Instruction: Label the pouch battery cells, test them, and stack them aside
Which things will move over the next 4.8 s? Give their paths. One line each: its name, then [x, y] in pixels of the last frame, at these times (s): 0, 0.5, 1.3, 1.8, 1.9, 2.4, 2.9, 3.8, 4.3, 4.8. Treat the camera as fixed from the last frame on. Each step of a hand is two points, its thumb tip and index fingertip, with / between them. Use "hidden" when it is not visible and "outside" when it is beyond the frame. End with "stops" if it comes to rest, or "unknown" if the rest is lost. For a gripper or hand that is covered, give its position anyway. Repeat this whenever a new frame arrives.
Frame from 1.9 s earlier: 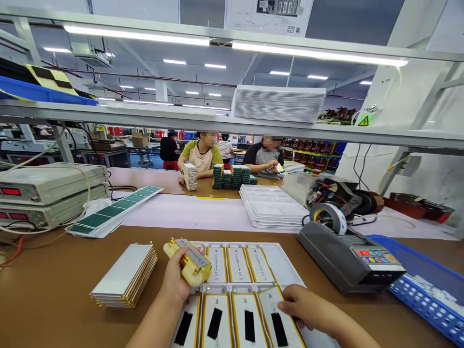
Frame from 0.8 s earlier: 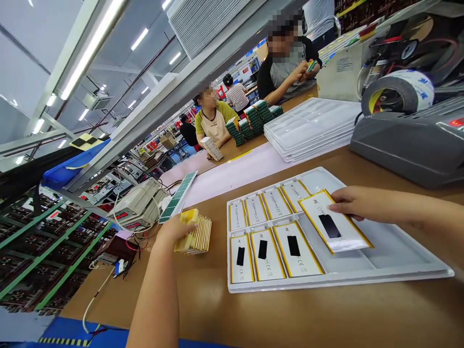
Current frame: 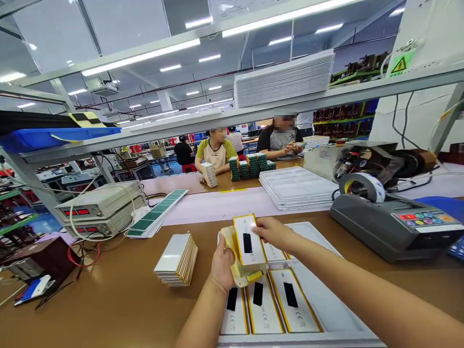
yellow plastic cell jig: [236, 261] [233, 256] [231, 259] [232, 263] [231, 263] [222, 256] [223, 255] [191, 230] [175, 248] [173, 247]
pouch cell with black tape: [249, 242] [234, 244] [232, 248] hidden hidden hidden hidden hidden hidden hidden
pouch cell with black tape: [294, 301] [294, 301] [294, 301] [294, 301] [294, 301] [294, 301] [294, 301] [301, 257] [301, 265] [301, 266]
plain silver pouch cell: [275, 251] [275, 251] [274, 242] [216, 246] [212, 249] [213, 247] [220, 245] hidden hidden hidden
thin black pry tool: hidden [292, 235] hidden hidden hidden [295, 266] [307, 285] hidden hidden hidden
left hand: [226, 233]/[247, 232] [212, 233]/[234, 228] [213, 234]/[235, 232] [211, 236]/[234, 232] [209, 236]/[234, 231] [207, 235]/[225, 228] [225, 242]/[230, 231] [206, 226]/[198, 215] [186, 250]/[178, 234] [188, 246]/[174, 226]
right hand: [253, 231]/[253, 238] [295, 229]/[298, 232] [290, 231]/[301, 240] unknown

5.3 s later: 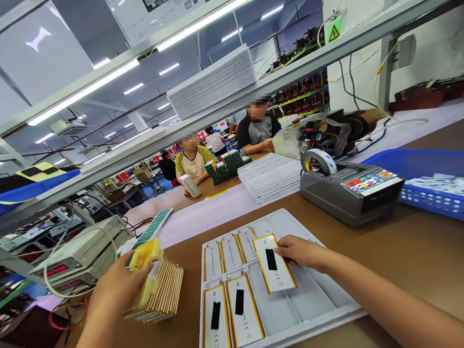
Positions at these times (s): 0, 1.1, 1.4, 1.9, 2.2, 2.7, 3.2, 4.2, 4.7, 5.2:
yellow plastic cell jig: [145, 271] [204, 282] [201, 279] [204, 279] [202, 281] [200, 288] [203, 278] [196, 283] [145, 283] [145, 286]
pouch cell with black tape: [273, 263] [200, 271] [197, 268] [199, 270] [197, 272] hidden hidden hidden hidden hidden
pouch cell with black tape: [244, 309] [244, 309] [244, 309] [244, 309] [244, 309] [244, 309] [244, 309] [267, 255] [271, 250] [275, 245]
plain silver pouch cell: [247, 245] [247, 245] [247, 245] [247, 245] [235, 235] [199, 271] [205, 267] [199, 270] hidden hidden
thin black pry tool: hidden [233, 247] [259, 238] [260, 241] [261, 251] [261, 271] [261, 298] hidden hidden hidden
left hand: [157, 262]/[143, 251] [181, 263]/[203, 252] [180, 262]/[201, 251] [184, 261]/[201, 256] [182, 263]/[200, 256] [176, 267]/[199, 255] [195, 263]/[204, 253] [191, 266]/[199, 259] [153, 285]/[142, 257] [160, 282]/[149, 261]
right hand: [274, 251]/[278, 256] [229, 243]/[238, 244] [259, 235]/[261, 234] [254, 236]/[262, 241] [234, 236]/[241, 240] [207, 261]/[217, 261] [264, 291]/[270, 297] [265, 248]/[275, 257] unknown

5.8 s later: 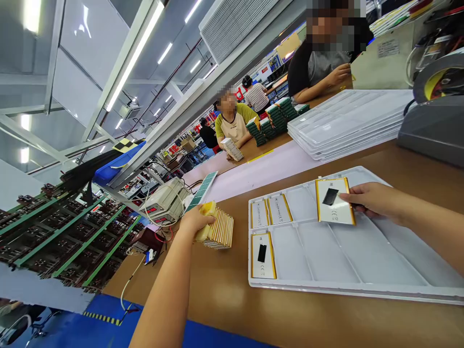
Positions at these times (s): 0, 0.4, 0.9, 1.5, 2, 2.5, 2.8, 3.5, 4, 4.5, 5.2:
yellow plastic cell jig: [204, 220] [204, 221] [200, 208] [242, 212] [256, 211] [256, 213] [258, 217] stops
pouch cell with black tape: [333, 200] [333, 201] [330, 201] [329, 202] [346, 195] [356, 196] [357, 198] [364, 202] [354, 198] [354, 198] [339, 193]
left hand: [214, 220]/[202, 205] [214, 219]/[204, 205] [208, 204]/[197, 194] [237, 205]/[241, 204] [249, 202]/[256, 202] [249, 206]/[259, 204] [249, 206]/[261, 207] [251, 207]/[264, 210] [252, 206]/[265, 208] [255, 205]/[266, 208] [247, 206]/[262, 205]

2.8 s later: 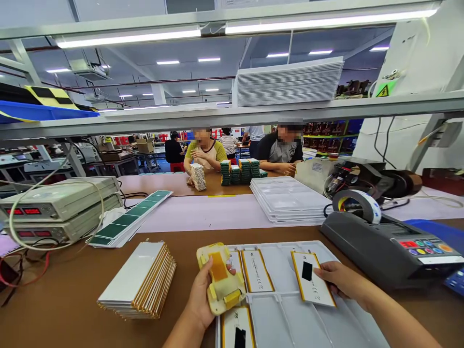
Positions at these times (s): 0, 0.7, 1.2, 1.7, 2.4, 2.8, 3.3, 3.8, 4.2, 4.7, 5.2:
yellow plastic cell jig: [220, 277] [222, 280] [222, 278] [223, 277] [221, 279] [224, 281] [222, 288] [216, 282] [215, 286] [214, 287] [216, 284]
pouch cell with black tape: [312, 277] [313, 283] [310, 277] [311, 277] [302, 269] [265, 275] [219, 273] [216, 271] [217, 273] [216, 274] [218, 270]
thin black pry tool: hidden hidden hidden hidden hidden hidden [234, 269] [274, 268] [273, 268] [272, 269] [269, 255]
left hand: [214, 259]/[227, 263] [216, 260]/[229, 268] [217, 259]/[230, 266] [221, 259]/[232, 265] [212, 258]/[229, 261] [209, 259]/[232, 264] [201, 255]/[226, 255] [198, 254]/[220, 253] [203, 254]/[222, 256] [201, 255]/[220, 261] [204, 252]/[222, 256]
right hand: [309, 273]/[319, 277] [309, 274]/[322, 284] [308, 272]/[320, 277] [307, 270]/[321, 276] [302, 264]/[310, 274] [264, 268]/[271, 278] [237, 262]/[244, 271] [282, 266]/[283, 271] [280, 263]/[279, 267] [274, 266]/[276, 271] [276, 252]/[275, 255]

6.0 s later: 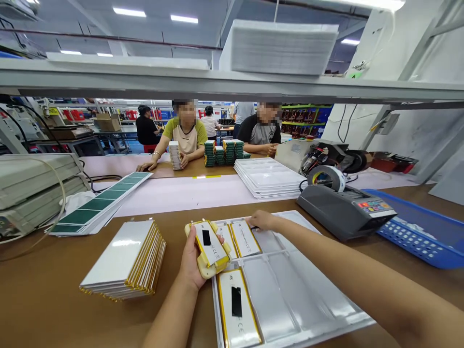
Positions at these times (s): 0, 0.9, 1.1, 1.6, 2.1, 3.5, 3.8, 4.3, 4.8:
yellow plastic cell jig: [207, 253] [209, 260] [209, 257] [203, 256] [206, 257] hidden [118, 237] [220, 245] [214, 251]
plain silver pouch cell: [244, 238] [207, 243] [208, 243] [205, 243] [211, 246] hidden hidden hidden hidden
thin black pry tool: hidden hidden [224, 238] [251, 253] [243, 259] [246, 260] [247, 259] [256, 272] hidden
left hand: [199, 227]/[214, 228] [188, 231]/[211, 226] [185, 230]/[213, 225] [195, 233]/[211, 230] [212, 245]/[219, 236] unknown
right hand: [248, 220]/[255, 227] [212, 237]/[217, 242] [224, 229]/[235, 236] [253, 246]/[257, 253] [245, 249]/[247, 258] [248, 250]/[250, 259] [250, 249]/[252, 259] [258, 262]/[258, 266] [265, 282]/[255, 290]

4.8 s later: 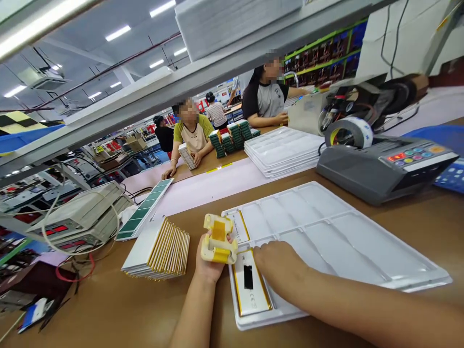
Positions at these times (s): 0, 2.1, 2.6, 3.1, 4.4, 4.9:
yellow plastic cell jig: [219, 240] [204, 250] [139, 242] [159, 247] [205, 235] [209, 234]
pouch cell with black tape: [250, 282] [210, 238] [191, 239] [169, 240] [208, 226] [217, 233]
plain silver pouch cell: [239, 226] [239, 226] [239, 226] [239, 226] [232, 211] [208, 212]
thin black pry tool: hidden hidden [289, 219] [287, 201] hidden hidden
left hand: [213, 231]/[222, 230] [197, 239]/[211, 226] [149, 237]/[144, 219] [162, 228]/[184, 222] [197, 229]/[203, 219] [195, 225]/[202, 215]

